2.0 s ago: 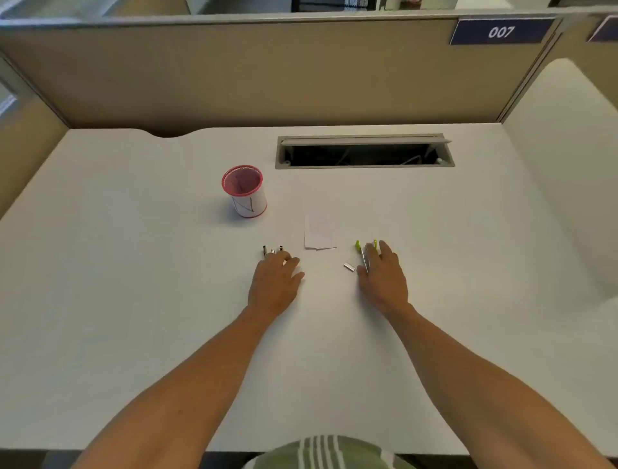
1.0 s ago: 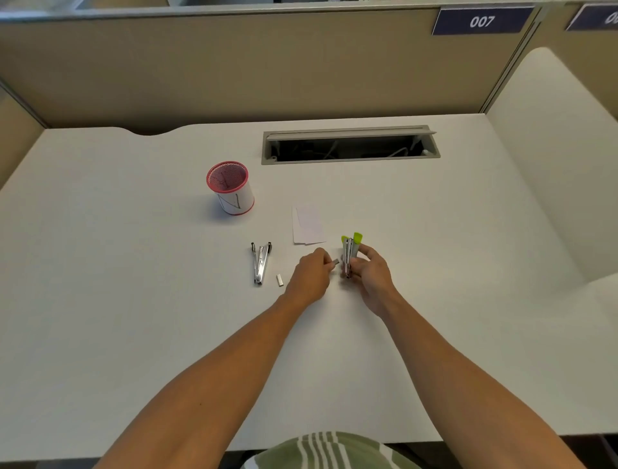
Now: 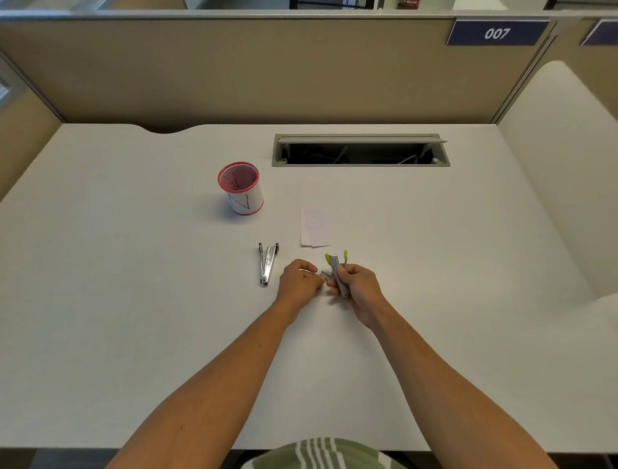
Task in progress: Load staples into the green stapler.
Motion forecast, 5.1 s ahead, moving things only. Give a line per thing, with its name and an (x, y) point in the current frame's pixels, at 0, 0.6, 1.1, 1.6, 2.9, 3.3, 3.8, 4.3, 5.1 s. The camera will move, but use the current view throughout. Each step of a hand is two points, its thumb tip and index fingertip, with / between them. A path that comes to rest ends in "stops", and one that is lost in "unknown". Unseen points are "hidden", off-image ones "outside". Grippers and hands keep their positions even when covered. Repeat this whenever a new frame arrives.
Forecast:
green stapler: (339, 274) (333, 273) (330, 249) (327, 252) (335, 268) (337, 270) (339, 275) (341, 275) (345, 279)
left hand: (320, 280)/(316, 273) (328, 248)/(332, 254) (315, 238)/(318, 244) (289, 230)/(295, 240) (327, 307)/(327, 277) (325, 241)/(329, 229) (333, 245)/(335, 237) (334, 249)/(335, 249) (345, 273)/(344, 261)
right hand: (338, 268)/(331, 273) (331, 264)/(324, 267) (322, 250)/(316, 253) (340, 236)/(328, 244) (337, 236)/(325, 235) (332, 235)/(320, 234) (336, 246)/(321, 238) (336, 245)/(322, 239) (339, 251)/(333, 249)

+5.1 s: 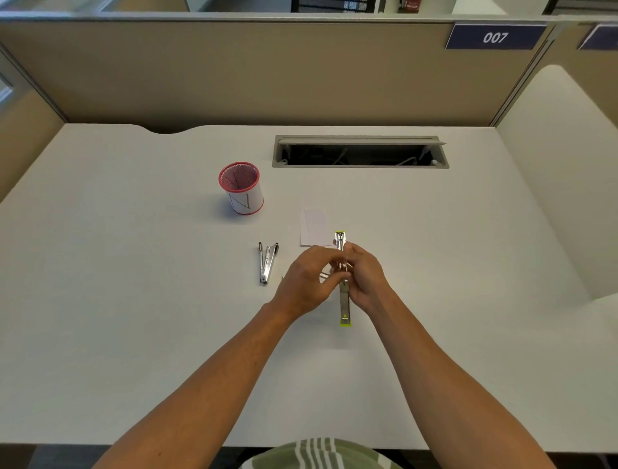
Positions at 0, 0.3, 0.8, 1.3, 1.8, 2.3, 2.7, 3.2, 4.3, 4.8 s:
green stapler: (344, 278) (350, 279) (351, 284) (345, 284) (340, 287) (338, 287) (339, 289) (341, 289) (335, 286) (330, 286)
strip of staples: (324, 276) (324, 276) (319, 263) (314, 252) hidden hidden hidden hidden hidden hidden
left hand: (344, 272)/(343, 259) (325, 258)/(326, 253) (323, 276)/(324, 274) (312, 256)/(309, 254) (324, 264)/(328, 259) (320, 263)/(328, 260) (318, 270)/(330, 269) (318, 272)/(332, 269) (309, 257)/(315, 244) (326, 261)/(304, 237)
right hand: (338, 250)/(332, 248) (346, 250)/(337, 248) (345, 257)/(334, 253) (339, 259)/(327, 254) (328, 267)/(316, 260) (325, 266)/(309, 270) (322, 271)/(307, 276) (325, 272)/(311, 277) (327, 264)/(311, 264) (328, 259)/(308, 261)

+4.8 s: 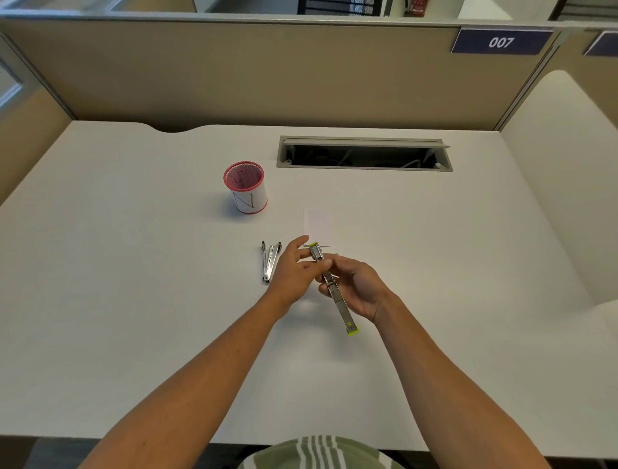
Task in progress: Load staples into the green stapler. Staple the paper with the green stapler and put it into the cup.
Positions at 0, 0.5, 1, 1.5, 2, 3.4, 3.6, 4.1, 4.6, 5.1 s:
green stapler: (332, 286) (331, 283) (339, 275) (340, 267) (326, 266) (329, 263) (333, 262) (360, 255) (368, 255) (366, 255)
left hand: (329, 261)/(308, 236) (331, 258)/(321, 231) (345, 270)/(338, 238) (349, 286)/(334, 247) (325, 251)/(318, 246) (325, 249)/(324, 245) (332, 246)/(325, 243) (324, 246)/(318, 236) (322, 247)/(322, 239) (315, 234)/(318, 237)
right hand: (331, 259)/(312, 260) (330, 255)/(314, 259) (336, 249)/(323, 253) (340, 253)/(331, 258) (327, 259)/(322, 271) (324, 262)/(326, 272) (329, 260)/(326, 269) (355, 259)/(357, 263) (367, 255)/(371, 265) (352, 246)/(372, 233)

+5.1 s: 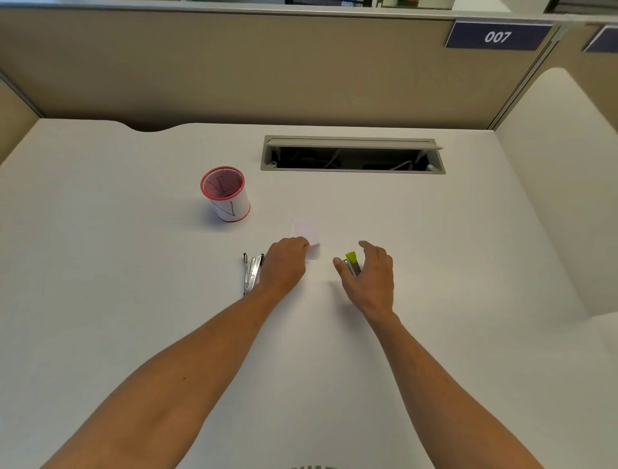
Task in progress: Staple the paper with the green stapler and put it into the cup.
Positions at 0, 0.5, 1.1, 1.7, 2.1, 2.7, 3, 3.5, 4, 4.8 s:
green stapler: (354, 266) (354, 266) (354, 266) (354, 266) (354, 266) (354, 266) (356, 269) (343, 270) (335, 275) (321, 279)
small white paper: (307, 235) (311, 244) (313, 252) (313, 253) (313, 257) (302, 265) (303, 270) stops
left hand: (299, 246)/(303, 248) (301, 238)/(307, 241) (300, 243)/(300, 240) (302, 253)/(301, 251) (303, 254)/(302, 256) (293, 257)/(292, 259) (294, 263)/(293, 266) (300, 259)/(298, 261) stops
right hand: (338, 259)/(360, 244) (315, 239)/(317, 232) (317, 251)/(327, 241) (317, 250)/(326, 241) (319, 254)/(326, 246) (353, 262)/(366, 261) (354, 277)/(360, 283) (339, 278)/(346, 271) (330, 278)/(323, 280) (311, 276)/(317, 289)

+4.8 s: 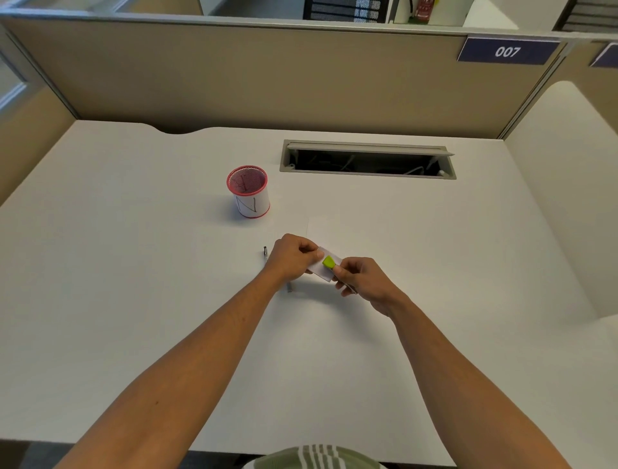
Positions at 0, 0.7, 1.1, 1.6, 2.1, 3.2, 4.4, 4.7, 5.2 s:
green stapler: (338, 271) (335, 271) (334, 271) (356, 264) (365, 275) hidden hidden hidden hidden
small white paper: (324, 263) (325, 265) (325, 265) (322, 264) (320, 261) (325, 262) (265, 214) (238, 184) (242, 190)
left hand: (320, 251)/(319, 251) (321, 255)/(322, 257) (321, 254)/(323, 254) (315, 254)/(316, 254) (314, 251)/(313, 250) (314, 252)/(310, 246) (254, 211)/(257, 212) (224, 181)/(226, 181) (234, 175)/(225, 179)
right hand: (329, 267)/(334, 280) (329, 269)/(339, 280) (329, 269)/(336, 281) (350, 263)/(349, 263) (358, 278)/(367, 279) (335, 258)/(332, 269) (305, 225)/(300, 227) (282, 187)/(281, 189) (265, 179)/(265, 177)

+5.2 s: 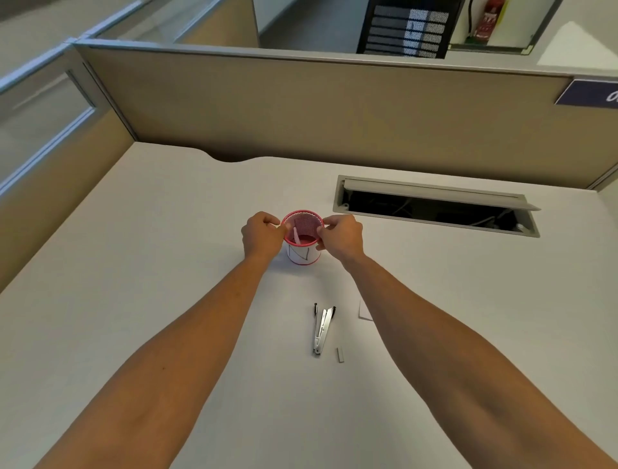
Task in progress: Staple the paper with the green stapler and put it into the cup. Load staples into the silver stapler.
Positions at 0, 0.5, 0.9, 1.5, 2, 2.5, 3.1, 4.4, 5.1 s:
silver stapler: (322, 330) (322, 330) (326, 339) (337, 338) (341, 329) (340, 341) (365, 371) (381, 373) (385, 373)
left hand: (290, 223)/(280, 225) (277, 233)/(275, 245) (317, 311)/(315, 312) (322, 317)/(324, 322) (321, 303)/(320, 304) (304, 300)/(304, 296) (342, 294)/(352, 295) (366, 304)/(365, 294) (370, 318)/(375, 311)
right hand: (323, 229)/(322, 225) (347, 248)/(348, 250) (343, 318)/(346, 307) (333, 315)/(336, 310) (345, 305)/(343, 305) (359, 317)/(362, 319) (356, 313)/(334, 319) (367, 316)/(351, 314) (371, 313)/(360, 315)

